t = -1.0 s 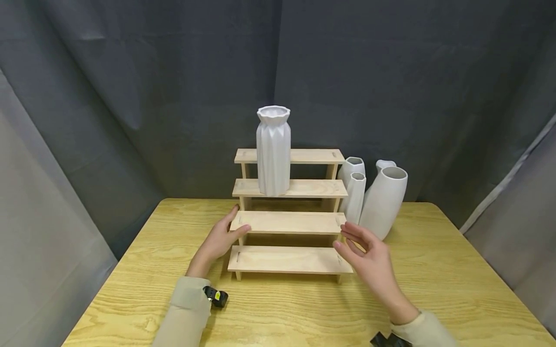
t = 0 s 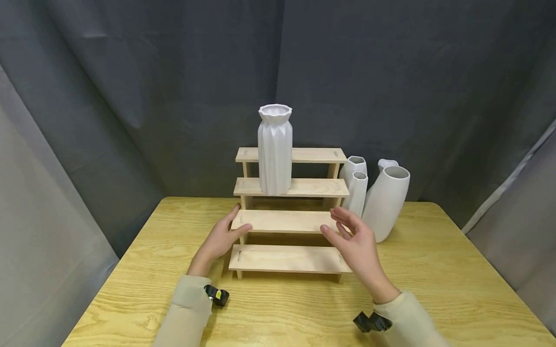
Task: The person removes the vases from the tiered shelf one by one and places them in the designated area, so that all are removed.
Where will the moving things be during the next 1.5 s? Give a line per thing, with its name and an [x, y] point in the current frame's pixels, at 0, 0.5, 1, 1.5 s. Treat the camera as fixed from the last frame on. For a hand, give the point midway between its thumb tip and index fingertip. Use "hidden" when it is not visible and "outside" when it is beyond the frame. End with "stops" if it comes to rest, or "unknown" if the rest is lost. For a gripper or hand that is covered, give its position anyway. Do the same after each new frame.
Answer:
right hand: [334, 217] [328, 208] [326, 200] [321, 192]

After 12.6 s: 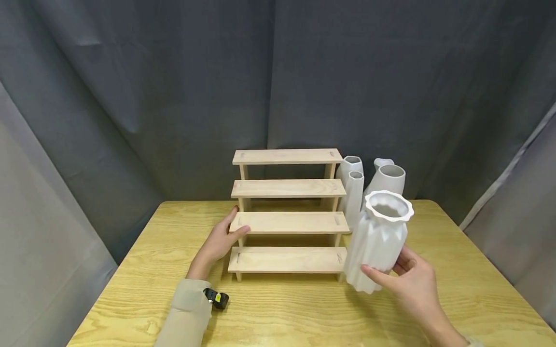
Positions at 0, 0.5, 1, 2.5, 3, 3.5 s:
white ribbed vase with scalloped rim: [378, 243] [386, 240] [384, 235] [373, 223] [371, 221] [369, 222]
right hand: [376, 252] [382, 248] [382, 241] [372, 229] stops

